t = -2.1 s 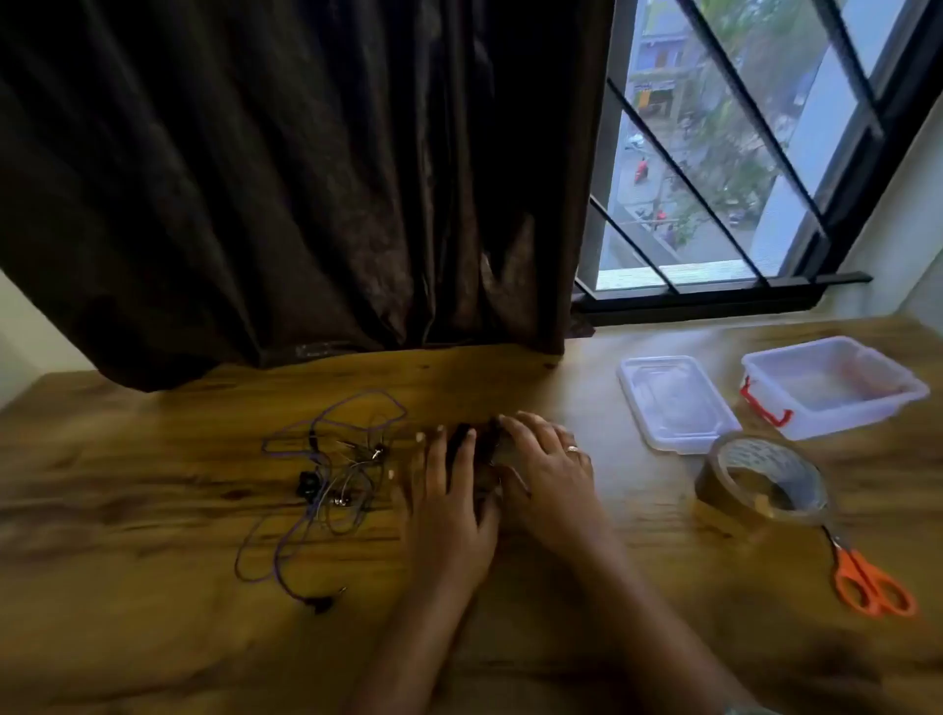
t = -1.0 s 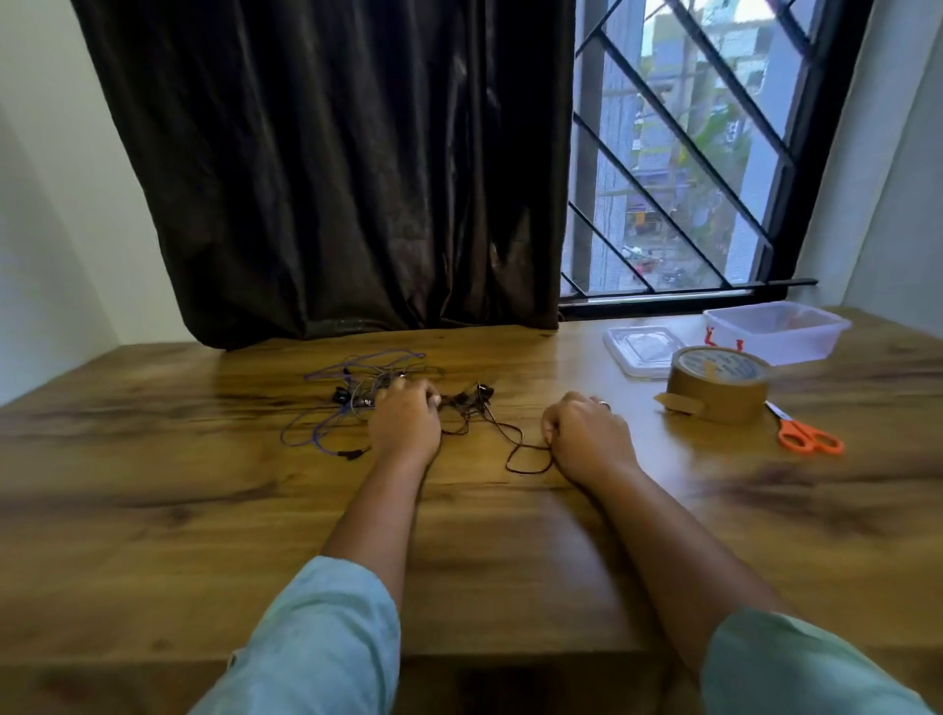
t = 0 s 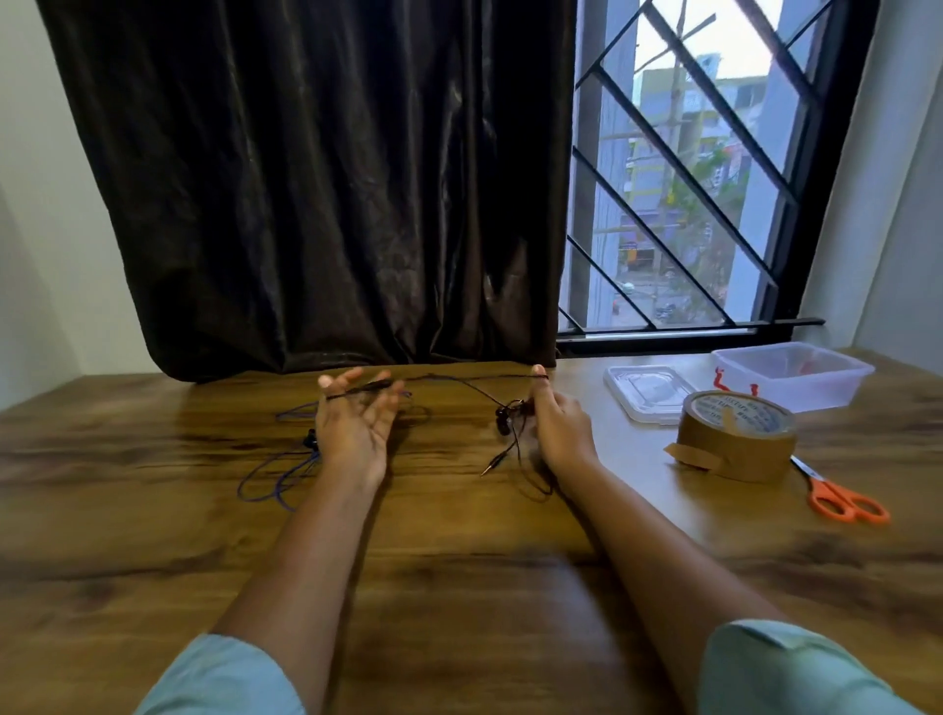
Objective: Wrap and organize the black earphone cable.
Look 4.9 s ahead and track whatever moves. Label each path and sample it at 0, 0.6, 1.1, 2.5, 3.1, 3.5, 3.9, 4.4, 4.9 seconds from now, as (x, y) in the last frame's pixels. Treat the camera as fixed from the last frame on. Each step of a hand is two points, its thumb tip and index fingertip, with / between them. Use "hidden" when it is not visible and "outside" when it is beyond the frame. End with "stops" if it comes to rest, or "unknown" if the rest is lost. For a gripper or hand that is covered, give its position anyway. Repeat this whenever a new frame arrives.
black earphones: (508, 416) (539, 433) (520, 460) (451, 457) (501, 444) (497, 462) (478, 454) (463, 468) (432, 474)
left hand: (331, 374)/(368, 372) (427, 388)/(416, 385) (500, 396)/(493, 383) (317, 384)/(334, 376) (315, 349)/(324, 354) (494, 389)/(488, 351) (433, 353)/(453, 354) (311, 337)/(331, 354) (355, 334)/(366, 344)
right hand: (539, 367)/(529, 416) (609, 347)/(560, 400) (499, 385)/(469, 384) (625, 352)/(603, 356) (668, 355)/(658, 342) (501, 354)/(477, 327) (467, 417)/(484, 362) (521, 375)/(522, 406) (449, 465)/(432, 459)

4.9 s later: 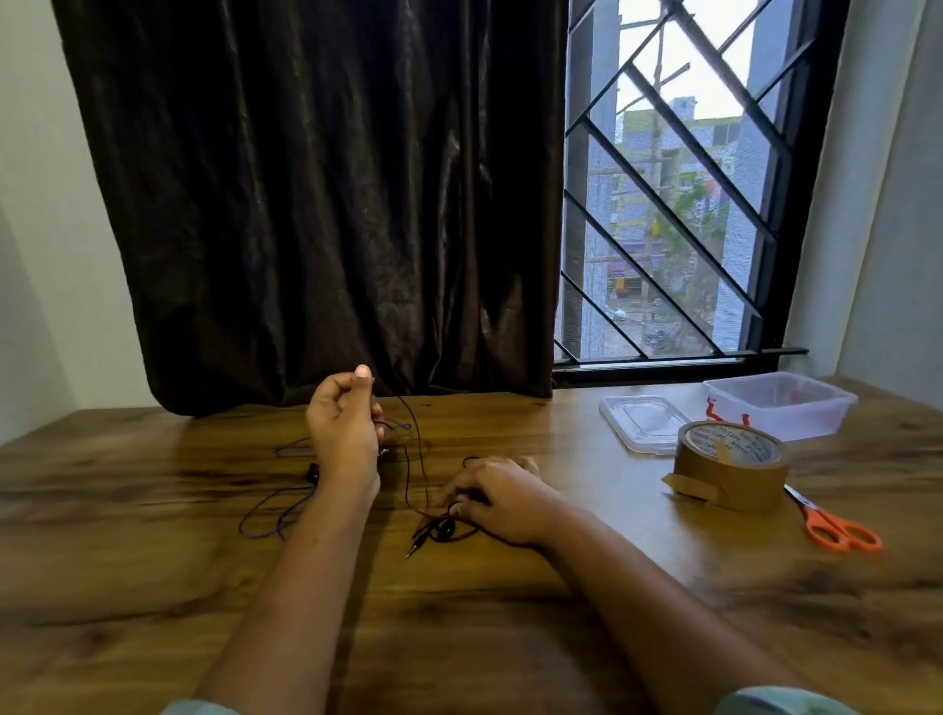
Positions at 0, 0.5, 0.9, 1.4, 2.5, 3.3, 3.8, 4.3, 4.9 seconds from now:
black earphones: (435, 509) (488, 502) (501, 497) (504, 498) (492, 490) (493, 486) (501, 483) (475, 498) (482, 490)
left hand: (360, 371)/(370, 380) (461, 415)/(461, 397) (512, 429)/(504, 414) (473, 495)/(485, 487) (458, 414)/(467, 411) (455, 414)/(448, 406) (485, 422)/(494, 420) (446, 406)/(456, 402) (431, 421)/(421, 377)
right hand: (451, 499)/(434, 493) (505, 414)/(493, 417) (502, 414)/(498, 416) (606, 422)/(606, 389) (479, 432)/(469, 423) (497, 416)/(485, 418) (516, 403)/(502, 403) (488, 424)/(485, 415) (523, 394)/(519, 417)

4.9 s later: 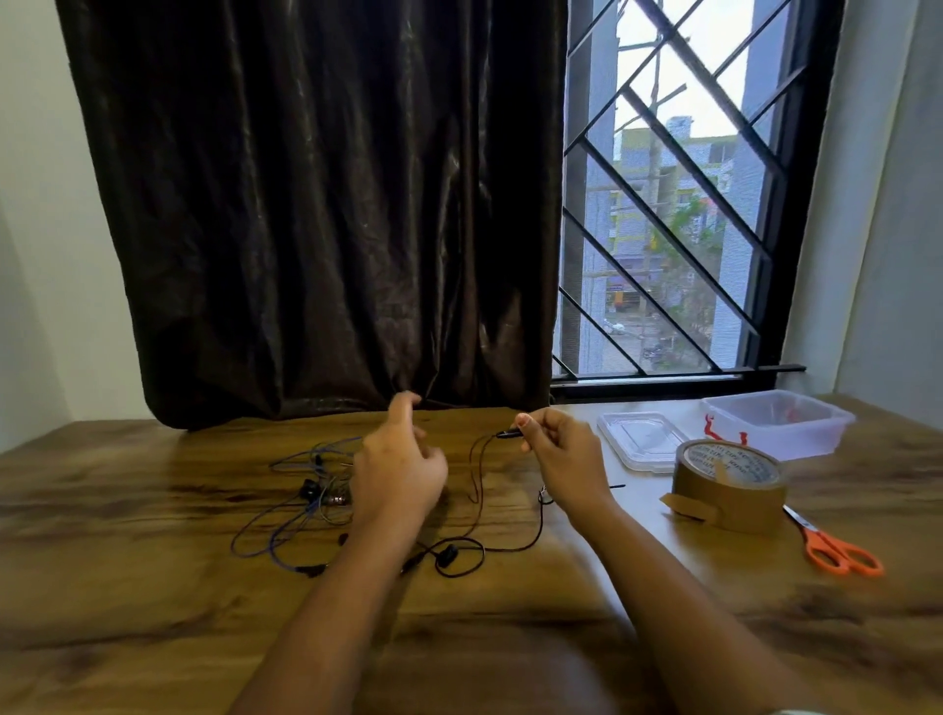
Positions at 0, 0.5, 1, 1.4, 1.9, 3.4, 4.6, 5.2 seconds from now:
black earphones: (479, 509) (477, 521) (454, 514) (477, 537) (458, 542) (445, 515) (493, 504) (489, 514)
left hand: (427, 437)/(418, 393) (473, 431)/(472, 405) (319, 396)/(333, 398) (491, 420)/(485, 407) (469, 431)/(472, 428) (278, 410)/(284, 399) (400, 424)/(421, 431) (481, 431)/(502, 438)
right hand: (521, 412)/(516, 434) (494, 427)/(474, 417) (530, 428)/(529, 442) (504, 424)/(496, 425) (493, 441)/(496, 443) (521, 431)/(527, 447) (568, 441)/(551, 416) (487, 451)/(476, 461)

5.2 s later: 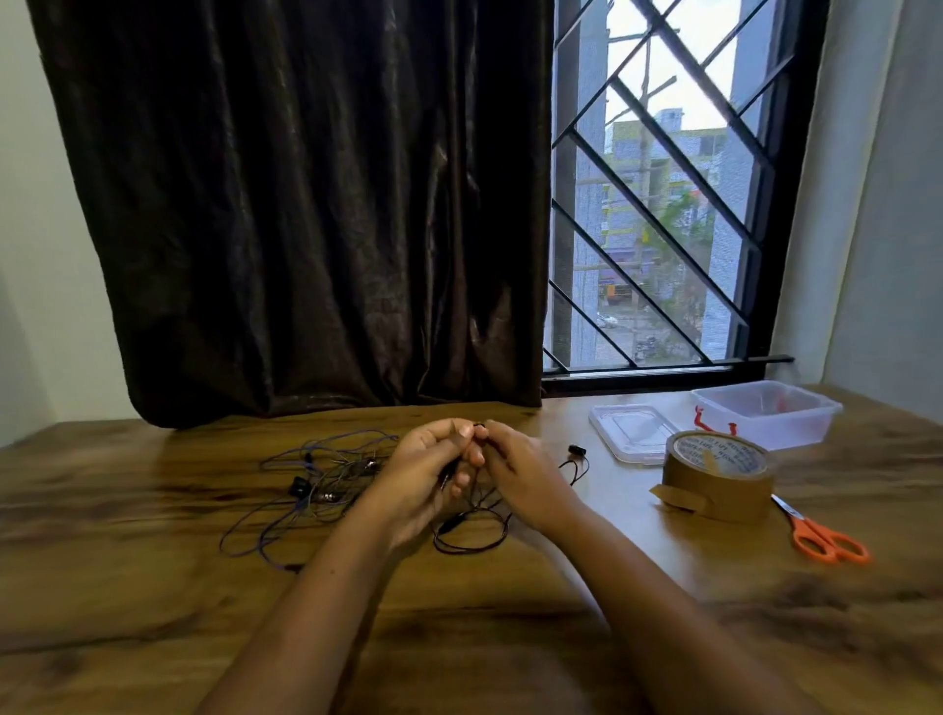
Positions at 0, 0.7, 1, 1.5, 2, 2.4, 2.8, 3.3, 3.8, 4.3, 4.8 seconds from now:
black earphones: (479, 509) (462, 519) (479, 506) (463, 497) (455, 498) (452, 497) (469, 480) (470, 468) (436, 464) (474, 495) (483, 492)
left hand: (470, 426)/(491, 433) (440, 436)/(407, 373) (482, 463)/(507, 447) (436, 393)/(453, 358) (375, 392)/(342, 352) (433, 438)/(448, 372) (468, 406)/(471, 351) (478, 424)/(508, 383) (358, 400)/(338, 376) (445, 437)/(461, 401) (459, 443)/(450, 471)
right hand: (476, 446)/(466, 456) (481, 432)/(482, 438) (523, 424)/(514, 417) (503, 451)/(490, 454) (463, 446)/(459, 447) (501, 422)/(489, 421) (475, 469)/(460, 426) (460, 438)/(445, 425) (458, 456)/(456, 475) (486, 428)/(496, 433) (537, 417)/(519, 418)

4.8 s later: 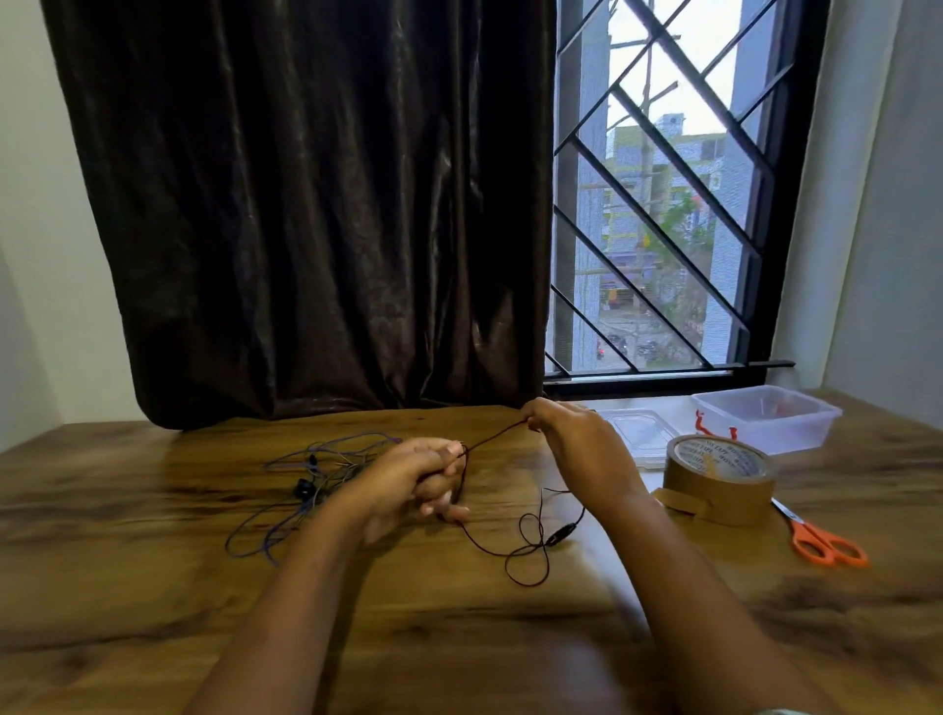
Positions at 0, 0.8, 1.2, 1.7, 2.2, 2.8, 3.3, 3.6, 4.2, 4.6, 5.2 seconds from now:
black earphones: (486, 494) (442, 456) (418, 452) (467, 477) (483, 469) (423, 457) (469, 461) (477, 475) (430, 446) (422, 437) (468, 474)
left hand: (463, 445)/(454, 473) (420, 380)/(446, 366) (383, 377)/(378, 344) (463, 442)/(477, 402) (485, 432)/(531, 437) (376, 385)/(373, 356) (477, 440)/(494, 466) (491, 440)/(531, 455) (428, 396)/(430, 372) (443, 429)/(413, 376) (484, 442)/(525, 469)
right hand: (539, 420)/(522, 422) (500, 458)/(500, 469) (452, 489)/(459, 507) (480, 439)/(490, 446) (501, 429)/(498, 434) (450, 469)/(464, 480) (508, 423)/(513, 427) (524, 418)/(516, 420) (448, 482)/(445, 488) (444, 469)/(436, 466) (493, 421)/(497, 429)

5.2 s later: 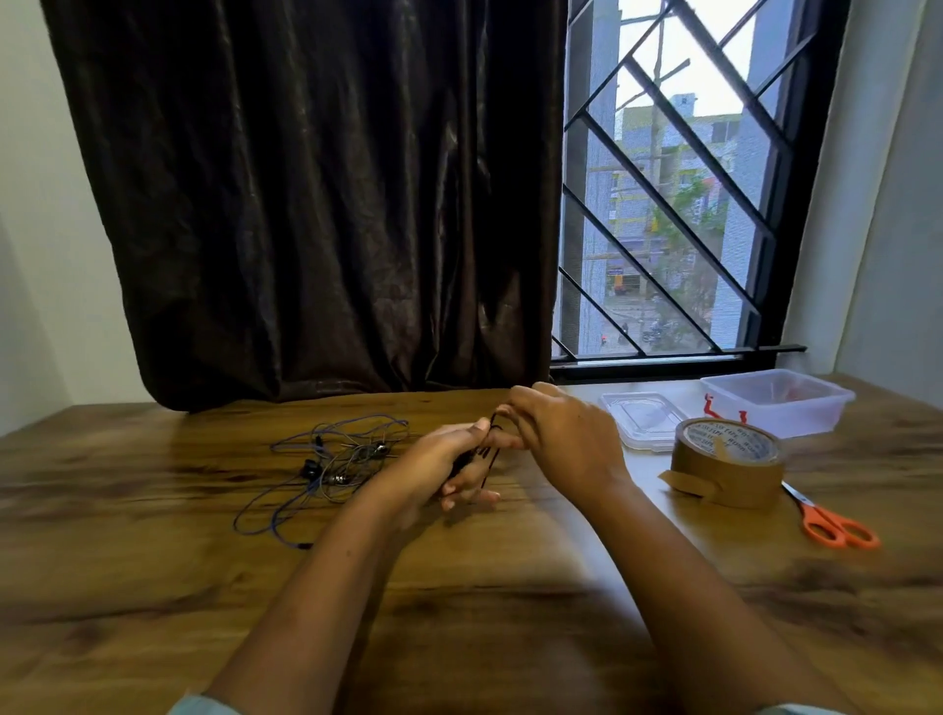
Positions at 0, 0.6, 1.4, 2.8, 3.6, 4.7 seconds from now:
left hand: (491, 423)/(532, 449) (465, 387)/(489, 357) (470, 396)/(505, 371) (456, 401)/(473, 422) (443, 398)/(454, 421) (443, 395)/(458, 418)
right hand: (500, 401)/(504, 410) (492, 440)/(479, 427) (472, 426)/(460, 457) (467, 436)/(472, 401) (504, 417)/(496, 440) (480, 452)/(471, 468)

